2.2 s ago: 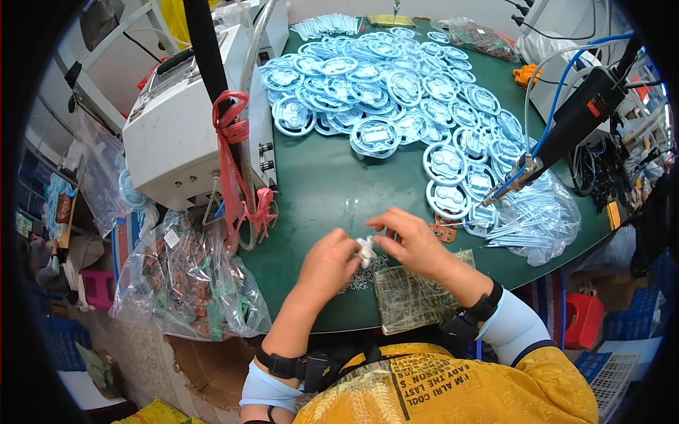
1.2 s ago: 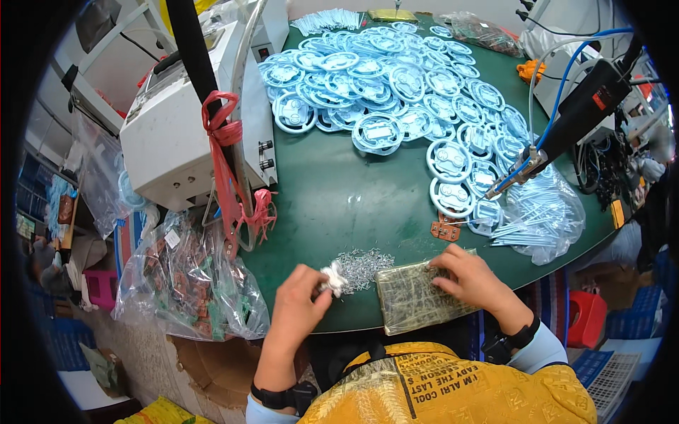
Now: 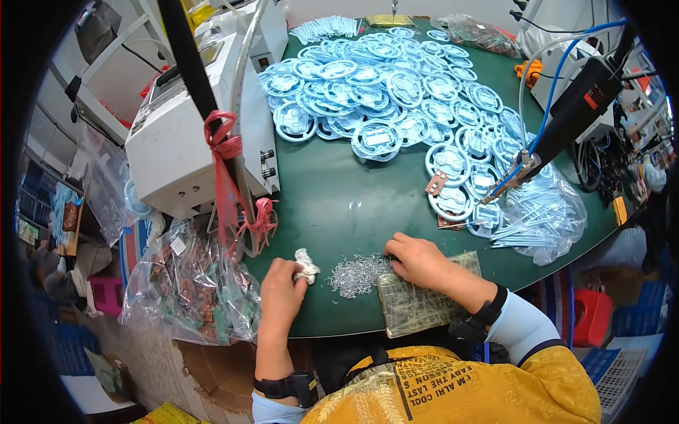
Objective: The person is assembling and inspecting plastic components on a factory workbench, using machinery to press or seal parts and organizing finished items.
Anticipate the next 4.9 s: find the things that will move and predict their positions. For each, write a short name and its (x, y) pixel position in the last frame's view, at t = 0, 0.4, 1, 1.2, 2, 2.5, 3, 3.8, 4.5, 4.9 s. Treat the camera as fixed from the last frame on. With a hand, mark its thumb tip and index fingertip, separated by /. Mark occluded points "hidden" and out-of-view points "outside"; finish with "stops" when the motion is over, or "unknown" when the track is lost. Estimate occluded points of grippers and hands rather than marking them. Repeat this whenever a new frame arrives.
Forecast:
crumpled white tissue: (307, 266) (350, 243) (293, 233) (304, 263) (381, 184) (315, 236) (286, 253) stops
left hand: (301, 277)/(298, 268) (343, 253)/(342, 245) (290, 249)/(288, 240) (309, 274)/(308, 267) (382, 198)/(378, 194) (311, 245)/(307, 240) (341, 304)/(328, 279) (230, 311)/(220, 301) (125, 186)/(125, 188) (109, 224)/(119, 230)
right hand: (396, 257)/(392, 248) (400, 247)/(395, 235) (415, 240)/(407, 224) (423, 247)/(415, 232) (432, 252)/(427, 236) (426, 250)/(423, 236) (365, 283)/(354, 261) (362, 273)/(354, 260) (368, 256)/(372, 250) (367, 249)/(363, 231)

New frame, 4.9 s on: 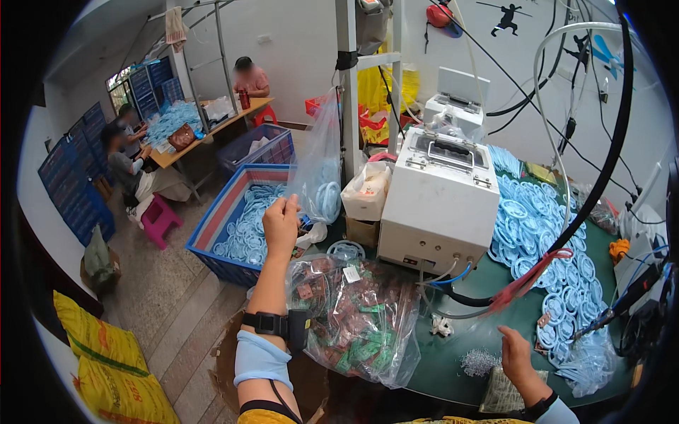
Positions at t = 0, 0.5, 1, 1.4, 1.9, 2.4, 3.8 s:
small brown circuit board: (544, 320) (544, 320) (544, 320) (544, 320) (544, 320) (518, 343) (496, 357)
small stack of brown circuit boards: (540, 349) (540, 349) (540, 349) (540, 349) (536, 346) (537, 344) (507, 355)
left hand: (294, 198)/(295, 211) (284, 238)/(288, 230) (306, 278)/(305, 272) (440, 366)/(446, 361) (523, 334)/(525, 322) (512, 346)/(515, 336) (459, 365)/(470, 353)
right hand: (497, 344)/(502, 332) (495, 358)/(506, 341) (527, 377)/(534, 370) (548, 357)/(549, 352) (529, 351)/(537, 346) (545, 352)/(550, 349) (501, 364)/(511, 343)

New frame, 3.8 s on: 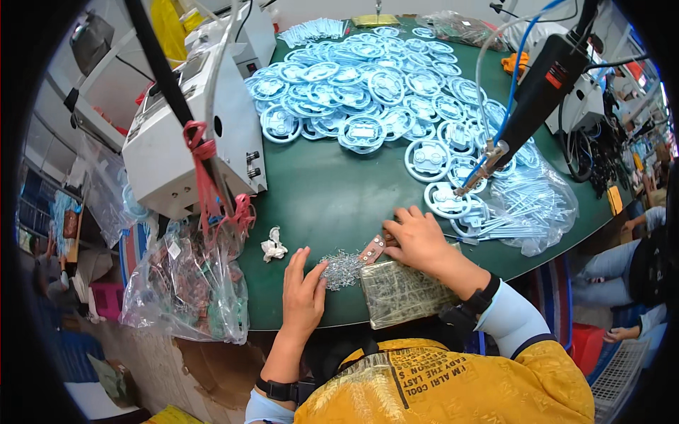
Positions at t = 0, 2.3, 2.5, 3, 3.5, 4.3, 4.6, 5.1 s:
long metal magnetic pickup rod: hidden hidden hidden hidden hidden (55, 200) (69, 259) (217, 321)
clear hinged machine lid: (160, 86) (160, 86) (160, 86) (160, 86) (160, 86) (165, 86) (167, 50) (159, 57)
small brown circuit board: (372, 250) (400, 236) stops
small stack of brown circuit boards: (388, 241) (403, 226) stops
right hand: (388, 253)/(386, 224) (353, 304)/(350, 292) (370, 318)/(363, 294) (362, 304)/(364, 291) (267, 111)/(267, 98) (208, 80)/(209, 70) (204, 39)/(206, 28) (318, 103)/(317, 101)

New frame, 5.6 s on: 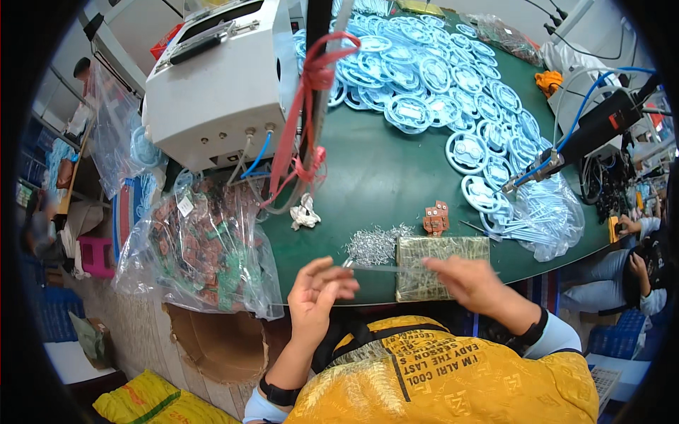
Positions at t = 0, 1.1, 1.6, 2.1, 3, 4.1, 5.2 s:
long metal magnetic pickup rod: (395, 269) (420, 245) (411, 235) (415, 250) (404, 246) (407, 235) (415, 258)
bunch of small silver screws: (377, 244) (373, 240) (357, 211) (368, 218) (305, 252) (365, 211) (316, 261)
left hand: (335, 285)/(331, 261) (335, 222)/(354, 212) (368, 192)/(374, 209) (355, 183)/(363, 206) (290, 231)/(310, 237) (353, 185)/(366, 204) (303, 232)/(317, 261)
right hand: (440, 281)/(427, 264) (466, 257)/(456, 245) (447, 258)/(440, 244) (445, 277)/(435, 265) (439, 253)/(430, 245) (441, 257)/(437, 247) (447, 271)/(444, 263)

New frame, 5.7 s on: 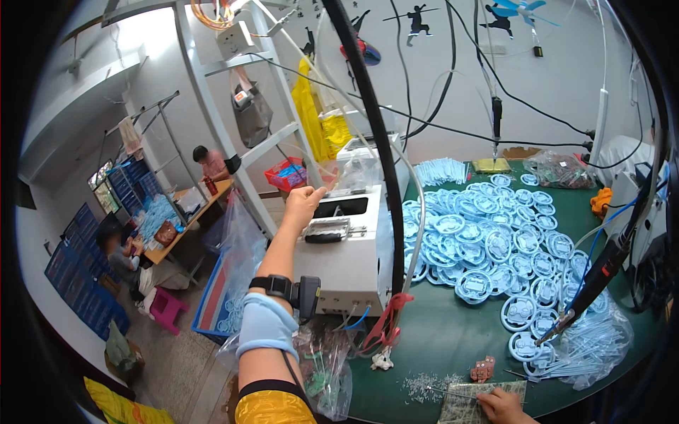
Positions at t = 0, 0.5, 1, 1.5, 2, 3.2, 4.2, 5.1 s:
long metal magnetic pickup rod: (462, 395) (470, 386) (497, 374) (472, 384) (463, 383) (465, 403) (448, 384) (453, 384)
tape-wrapped rectangular block: (481, 406) (481, 406) (481, 406) (481, 406) (481, 406) (483, 406) (500, 401) (500, 401)
bunch of small silver screws: (424, 388) (424, 388) (424, 388) (424, 388) (424, 388) (391, 363) (366, 396) (431, 364)
left hand: (326, 188)/(316, 205) (332, 213)/(329, 209) (313, 193)/(317, 189) (253, 187)/(257, 171) (397, 362)/(407, 354) (388, 342)/(394, 359) (362, 379)/(373, 385) (420, 345)/(430, 359)
right hand: (484, 404)/(481, 398) (489, 398)/(485, 391) (520, 390)/(515, 377) (497, 394)/(490, 386) (495, 390)/(489, 384) (487, 417)/(482, 406) (473, 397)/(464, 385) (476, 404)/(470, 392)

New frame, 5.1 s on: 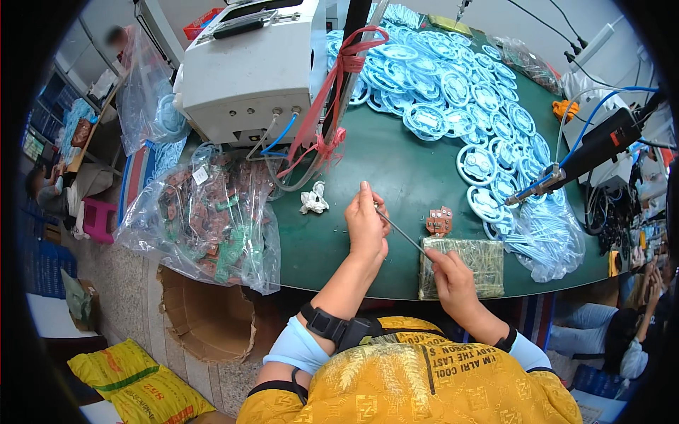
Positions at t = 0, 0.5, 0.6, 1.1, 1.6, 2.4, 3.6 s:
long metal magnetic pickup rod: (407, 237) (394, 226) (385, 206) (378, 249) (398, 246) (399, 239) (393, 269)
bunch of small silver screws: (377, 210) (327, 223) (313, 230) (307, 258) (303, 259) (358, 222) (311, 239)
left hand: (363, 180)/(377, 202) (314, 190)/(326, 212) (303, 200)/(312, 222) (298, 230)/(307, 246) (294, 234)/(305, 242) (344, 193)/(360, 213) (302, 209)/(311, 225)
right hand: (436, 269)/(429, 251) (425, 252)/(414, 237) (414, 225)/(405, 213) (418, 264)/(405, 249) (431, 265)/(421, 252) (435, 263)/(426, 248) (430, 287)/(417, 273)

